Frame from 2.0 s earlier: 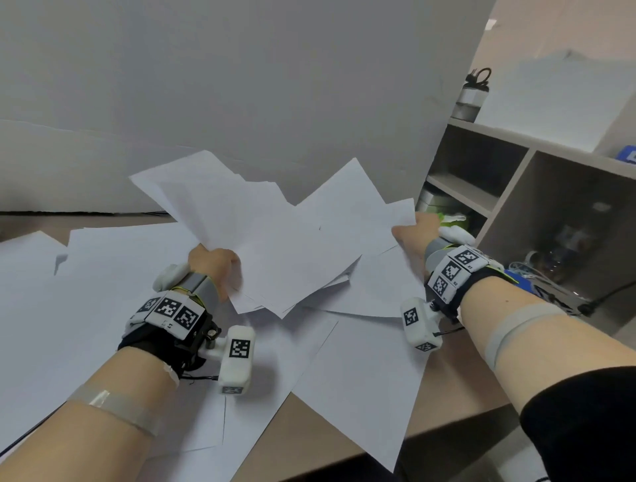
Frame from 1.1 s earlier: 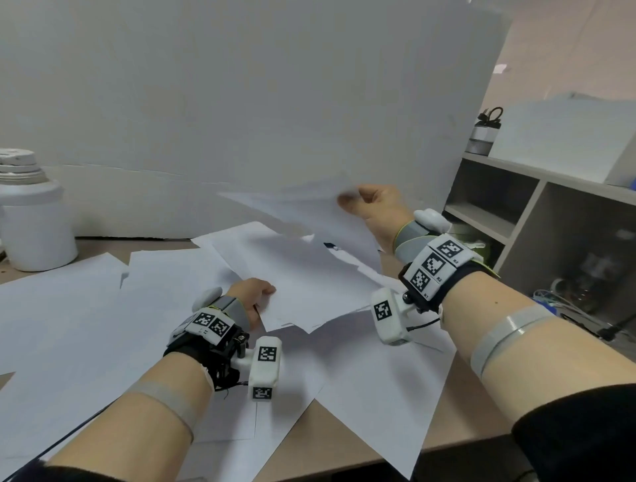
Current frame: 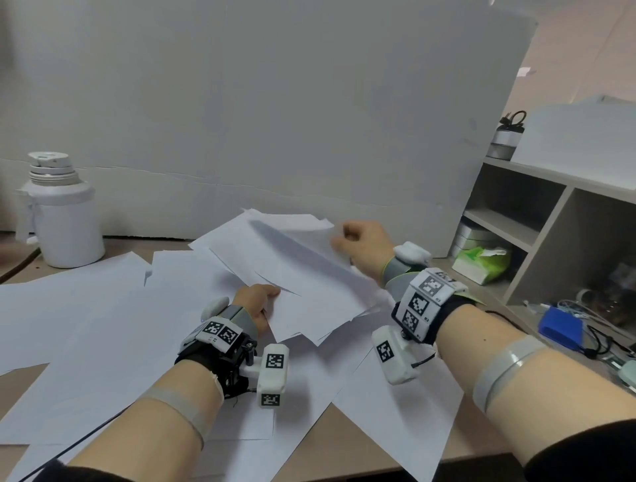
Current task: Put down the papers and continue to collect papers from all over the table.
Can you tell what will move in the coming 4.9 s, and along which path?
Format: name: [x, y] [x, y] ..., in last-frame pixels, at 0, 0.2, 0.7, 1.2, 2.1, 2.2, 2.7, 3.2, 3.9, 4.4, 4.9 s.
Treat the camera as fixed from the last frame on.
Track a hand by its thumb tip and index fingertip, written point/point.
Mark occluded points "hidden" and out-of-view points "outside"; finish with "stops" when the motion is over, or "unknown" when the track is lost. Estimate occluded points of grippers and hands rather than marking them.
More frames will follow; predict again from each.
stack of white papers: [286, 273] [286, 263] [285, 265] [284, 268] [288, 266] [284, 267] [273, 285] [269, 287] [267, 251] [294, 256] [307, 259]
left hand: [279, 298]/[277, 294] [277, 296]/[277, 286] [259, 294]/[261, 288] [261, 294]/[264, 281] [252, 283]/[254, 276] [250, 283]/[251, 277] [235, 299]/[232, 295] [239, 308]/[234, 313] [252, 281]/[243, 275] [283, 286]/[268, 282] [300, 286]/[287, 280]
right hand: [337, 239]/[336, 245] [299, 271]/[298, 274] [371, 269]/[376, 279] [350, 260]/[357, 263] [358, 260]/[363, 256] [351, 256]/[356, 254] [337, 269]/[337, 273] [319, 274]/[319, 272] [388, 302]/[406, 303] [397, 344]/[411, 323] [435, 326]/[474, 324]

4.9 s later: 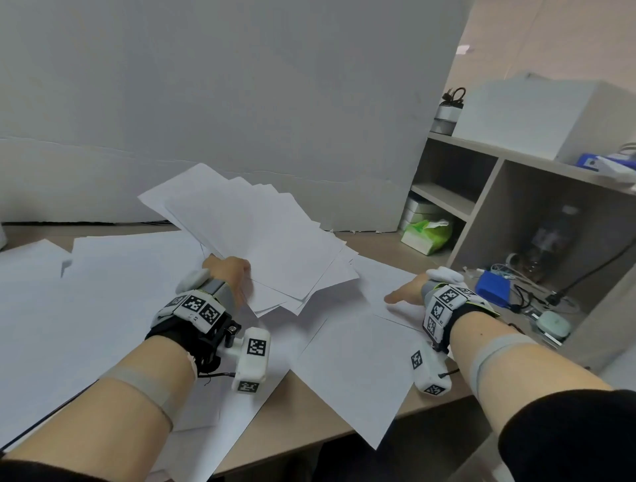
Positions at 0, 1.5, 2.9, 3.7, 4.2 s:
stack of white papers: [254, 237] [268, 241] [232, 238] [204, 255] [202, 266]
white paper sheet: [360, 370] [352, 368] [275, 45] [240, 238] [227, 265]
left hand: [248, 265]/[234, 260] [264, 274]/[260, 269] [215, 267]/[211, 255] [148, 260]/[157, 259] [138, 286]/[142, 278]
right hand: [383, 295]/[419, 290] [408, 312]/[419, 308] [353, 82]/[355, 48] [285, 192]/[274, 187] [280, 220]/[283, 214]

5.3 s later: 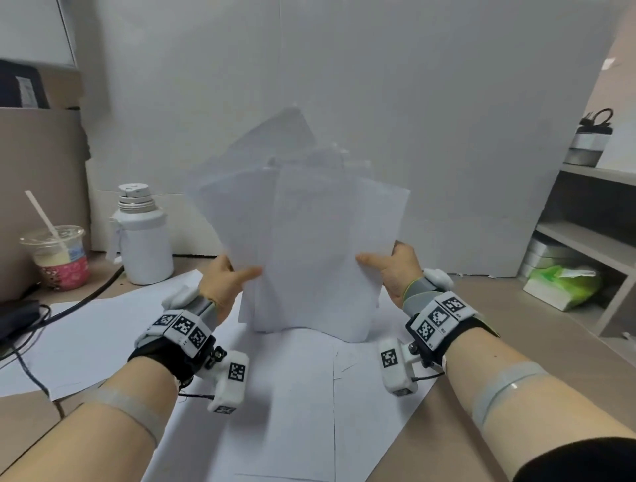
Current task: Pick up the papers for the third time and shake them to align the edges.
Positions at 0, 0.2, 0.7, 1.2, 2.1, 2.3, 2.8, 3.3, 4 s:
stack of white papers: [306, 234] [309, 235] [308, 236] [314, 242] [315, 206] [314, 187] [359, 204] [397, 226] [375, 284]
left hand: [265, 270]/[259, 253] [266, 259]/[262, 238] [273, 242]/[264, 218] [282, 235]/[269, 214] [283, 214]/[277, 198] [284, 207]/[271, 194] [326, 227]/[315, 228] [315, 248]/[312, 240] [311, 278]/[301, 264]
right hand: [357, 257]/[362, 247] [357, 257]/[360, 248] [358, 247]/[360, 241] [356, 239]/[357, 236] [369, 234]/[389, 227] [382, 252]/[401, 259] [410, 246]/[422, 254] [468, 241]/[481, 236] [433, 301]/[440, 292]

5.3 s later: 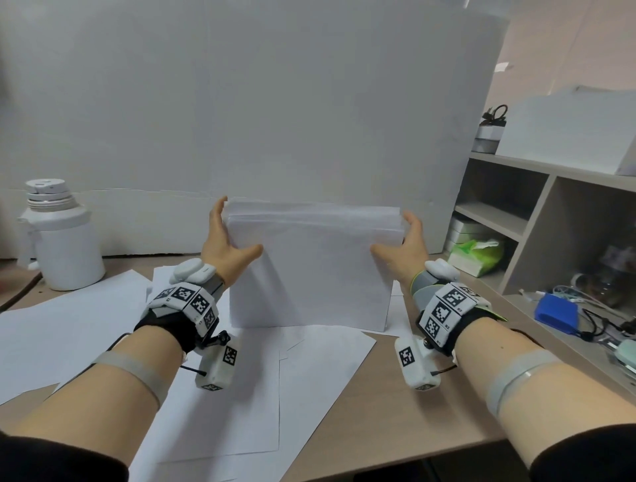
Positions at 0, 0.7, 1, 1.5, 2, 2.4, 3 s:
left hand: [262, 246]/[227, 200] [258, 240]/[256, 211] [254, 243]/[217, 207] [260, 255]/[250, 243] [259, 255]/[243, 232] [260, 243]/[259, 209] [258, 257]/[247, 240]
right hand: [371, 245]/[401, 214] [374, 247]/[381, 220] [374, 251]/[404, 215] [377, 270]/[376, 261] [384, 262]/[383, 248] [383, 253]/[383, 217] [390, 273]/[385, 252]

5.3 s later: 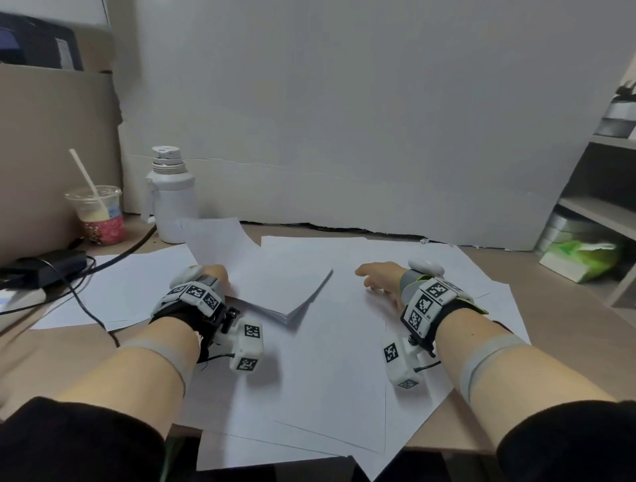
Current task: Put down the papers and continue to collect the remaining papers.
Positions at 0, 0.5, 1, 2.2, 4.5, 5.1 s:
stack of white papers: hidden hidden [208, 248] [174, 248] [385, 273] [391, 275]
white paper sheet: [119, 286] [119, 286] [119, 286] [175, 281] hidden [436, 263]
white paper sheet: [333, 363] [390, 376] [402, 393] stops
right hand: [360, 270]/[365, 278] [406, 288]/[412, 296] [303, 248]/[305, 253] [250, 228]/[248, 245] unknown

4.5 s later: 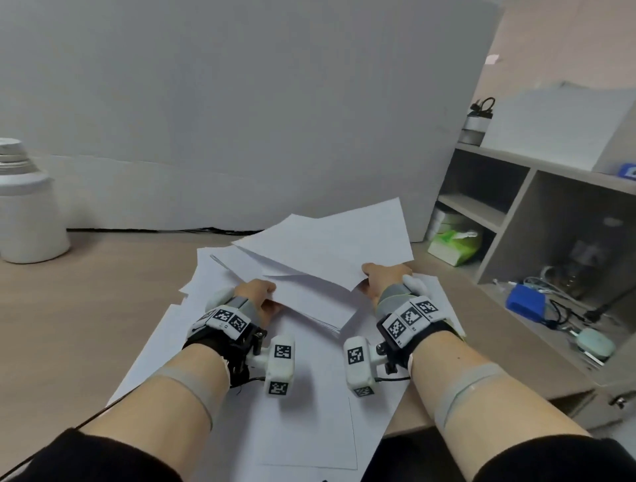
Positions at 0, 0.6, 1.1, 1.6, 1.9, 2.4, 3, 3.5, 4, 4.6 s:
stack of white papers: [293, 276] [298, 278] [291, 269] [269, 251] [265, 255] [249, 248] [229, 239] [224, 239] [217, 239] [227, 240]
white paper sheet: [310, 398] [310, 398] [310, 398] [310, 398] [302, 392] [285, 380] [267, 376] [263, 355] [262, 349] [303, 302]
left hand: [275, 291]/[276, 286] [282, 276]/[279, 280] [265, 286]/[262, 280] [247, 270]/[241, 265] [242, 274]/[238, 270] unknown

